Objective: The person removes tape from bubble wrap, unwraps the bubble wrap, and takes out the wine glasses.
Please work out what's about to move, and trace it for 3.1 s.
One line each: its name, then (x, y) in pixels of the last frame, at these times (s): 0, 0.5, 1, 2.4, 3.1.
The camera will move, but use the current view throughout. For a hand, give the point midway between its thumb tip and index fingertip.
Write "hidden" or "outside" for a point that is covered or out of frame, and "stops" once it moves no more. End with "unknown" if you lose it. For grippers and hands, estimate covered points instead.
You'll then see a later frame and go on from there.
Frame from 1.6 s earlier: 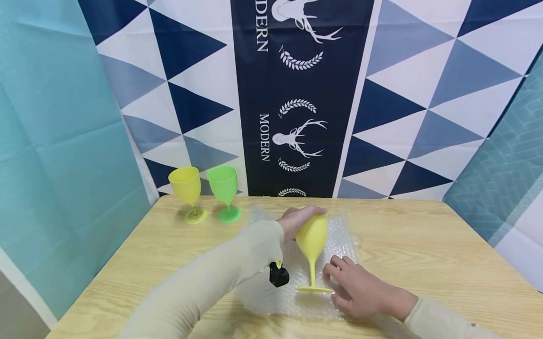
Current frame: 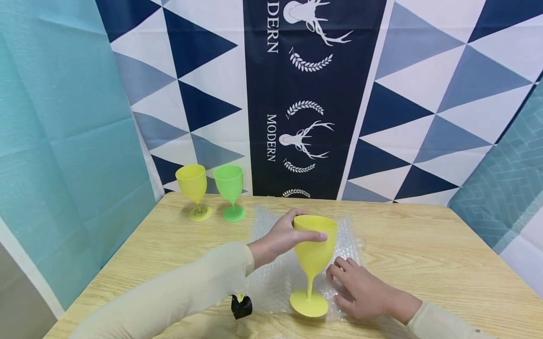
yellow plastic wine glass: (313, 259) (308, 267) (303, 267) (248, 220) (210, 205)
left hand: (327, 226) (325, 238) (317, 240) (255, 193) (216, 184)

